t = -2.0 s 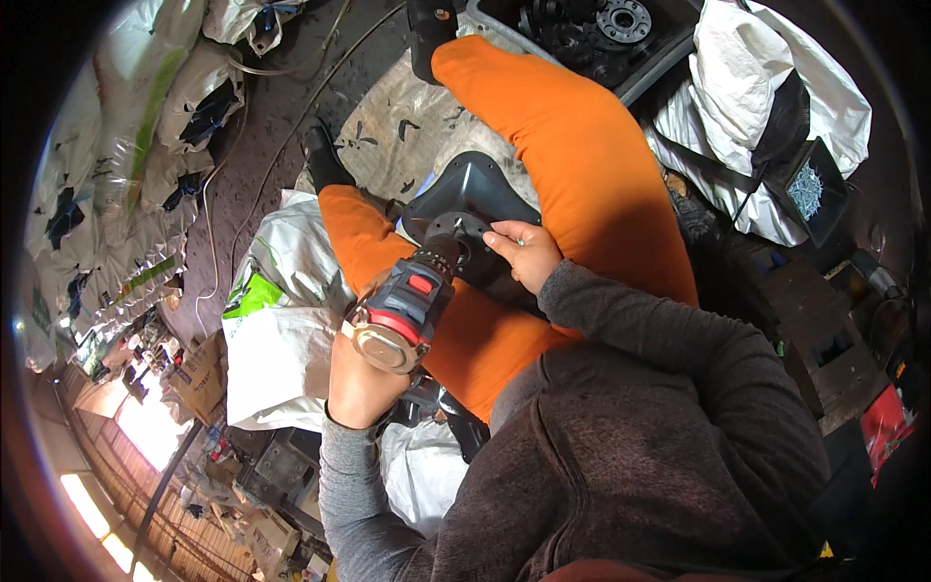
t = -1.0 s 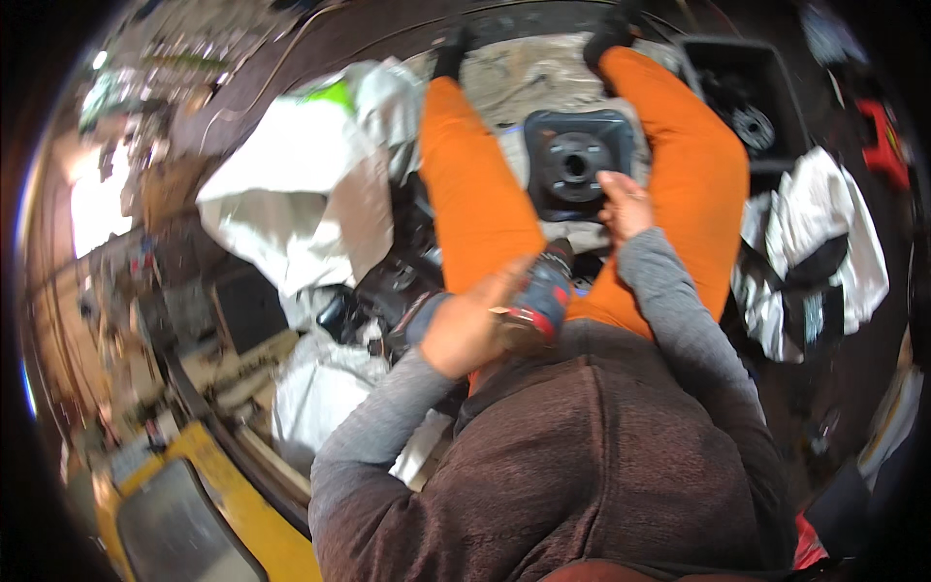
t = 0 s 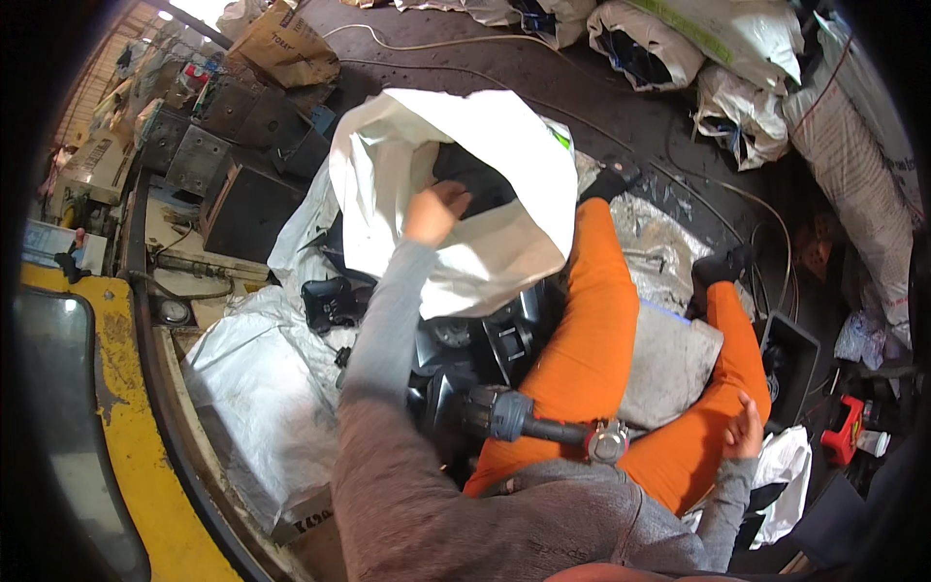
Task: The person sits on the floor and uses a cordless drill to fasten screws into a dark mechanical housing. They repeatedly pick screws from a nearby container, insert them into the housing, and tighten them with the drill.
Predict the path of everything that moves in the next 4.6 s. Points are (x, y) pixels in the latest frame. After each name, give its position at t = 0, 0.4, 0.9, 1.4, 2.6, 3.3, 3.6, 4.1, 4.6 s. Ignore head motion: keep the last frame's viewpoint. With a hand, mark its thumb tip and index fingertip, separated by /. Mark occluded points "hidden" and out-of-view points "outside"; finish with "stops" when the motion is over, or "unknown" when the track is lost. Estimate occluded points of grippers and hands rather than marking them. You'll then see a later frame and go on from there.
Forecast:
red and gray cordless drill: (599, 441) (599, 441) (599, 441) (599, 441) (599, 441) (599, 441) (599, 441) (590, 431) (615, 418)
black square horn-shaped housing: hidden hidden hidden (339, 277) (459, 206) (664, 361) stops
round black flange with holes: (765, 382) (765, 382) (765, 382) (761, 361) hidden (786, 359) (673, 362) (673, 371) (673, 371)
white woven sack with green print: (454, 201) (446, 201) (503, 195) (465, 193) (437, 175) stops
left hand: (465, 206)/(455, 194) (486, 184)/(472, 171) (589, 396)/(592, 376) (520, 265)/(511, 248) (462, 215)/(448, 200) (672, 307)/(662, 307) (658, 348)/(657, 334) (554, 418)/(567, 393) (565, 440)/(587, 415)
right hand: (751, 400)/(737, 393) (765, 415)/(755, 405) (759, 406)/(749, 394) (761, 367)/(756, 372) (771, 390)/(769, 390) (781, 373)/(789, 370) (676, 394)/(684, 381) (696, 408)/(691, 384) (698, 400)/(670, 386)

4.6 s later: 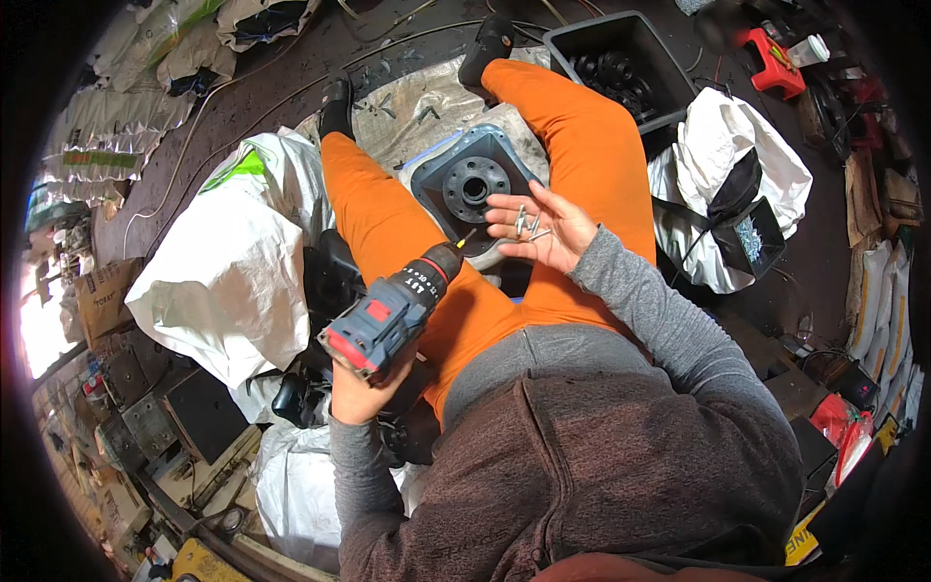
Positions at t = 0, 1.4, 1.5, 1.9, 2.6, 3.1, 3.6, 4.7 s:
red and gray cordless drill: (390, 313) (390, 312) (393, 309) (437, 325) (394, 239) (390, 250) (402, 252) (443, 239)
round black flange with holes: (476, 189) (476, 189) (476, 189) (476, 189) (468, 198) (471, 212) (478, 214) (464, 206)
handful of silver screws: (527, 226) (513, 249) (511, 250) (521, 258) hidden hidden hidden hidden
left hand: (416, 353)/(408, 318) (414, 355)/(398, 325) (411, 347)/(396, 312) (436, 350)/(422, 292) (395, 282)/(393, 254) (404, 299)/(402, 273) (410, 300)/(411, 276) (442, 290)/(432, 242)
right hand: (530, 184)/(491, 203) (506, 227)/(492, 230) (503, 227)/(489, 231) (496, 237)/(486, 248) (473, 182)/(484, 194) (474, 196)/(486, 206) (476, 196)/(490, 205) (448, 187)/(462, 177)

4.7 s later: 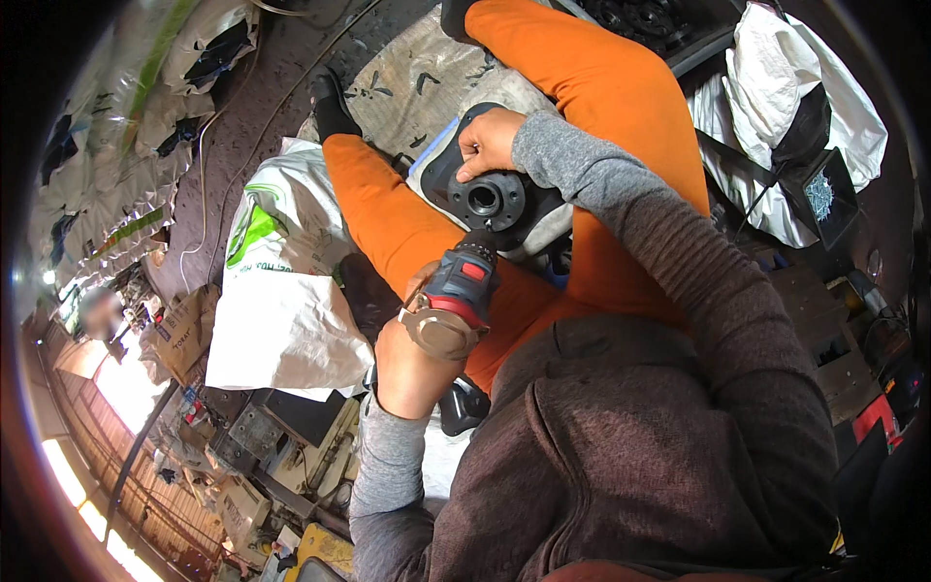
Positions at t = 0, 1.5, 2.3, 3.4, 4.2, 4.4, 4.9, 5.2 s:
red and gray cordless drill: (455, 294) (445, 349) (401, 341) (393, 251) (437, 343) (454, 347) (432, 348) (447, 341)
handful of silver screws: hidden (529, 216) (541, 212) hidden (546, 204) (540, 213) (554, 219) (540, 229)
left hand: (473, 328)/(451, 281) (475, 364)/(475, 352) (431, 356)/(428, 335) (394, 291)/(396, 263) (457, 370)/(456, 351) (476, 364)/(479, 354) (464, 378)/(457, 356) (474, 368)/(473, 352)
right hand: (461, 184)/(475, 162) (521, 203)/(501, 184) (524, 185)/(504, 174) (481, 179)/(487, 178) (533, 182)/(515, 169) (534, 191)/(515, 177) (542, 195)/(524, 186) (530, 211)/(506, 204)

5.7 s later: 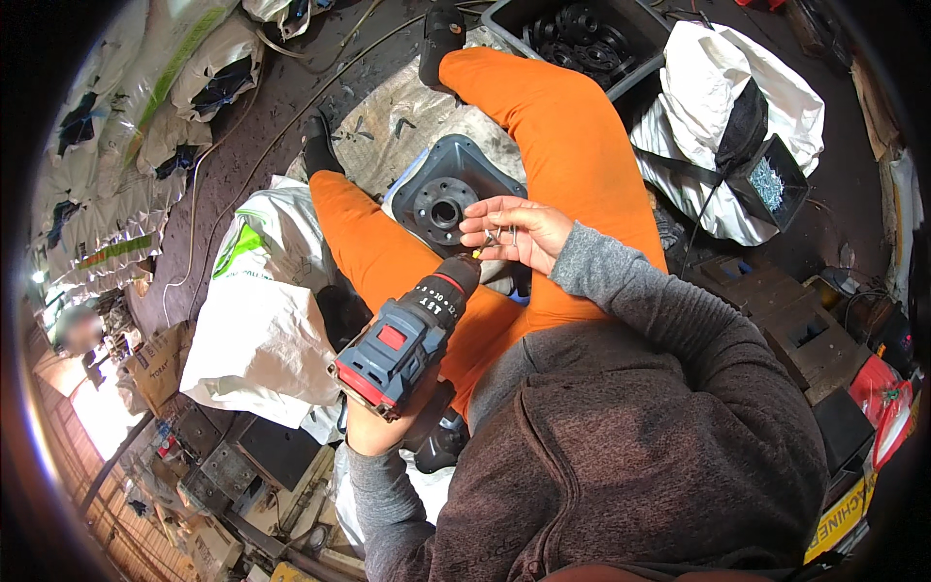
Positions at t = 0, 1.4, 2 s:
red and gray cordless drill: (403, 340) (427, 269) (413, 251)
left hand: (431, 369)/(428, 345) (429, 309)/(417, 271) (430, 300)/(421, 266)
right hand: (490, 212)/(469, 214) (464, 237)/(465, 243) (460, 237)/(460, 241)

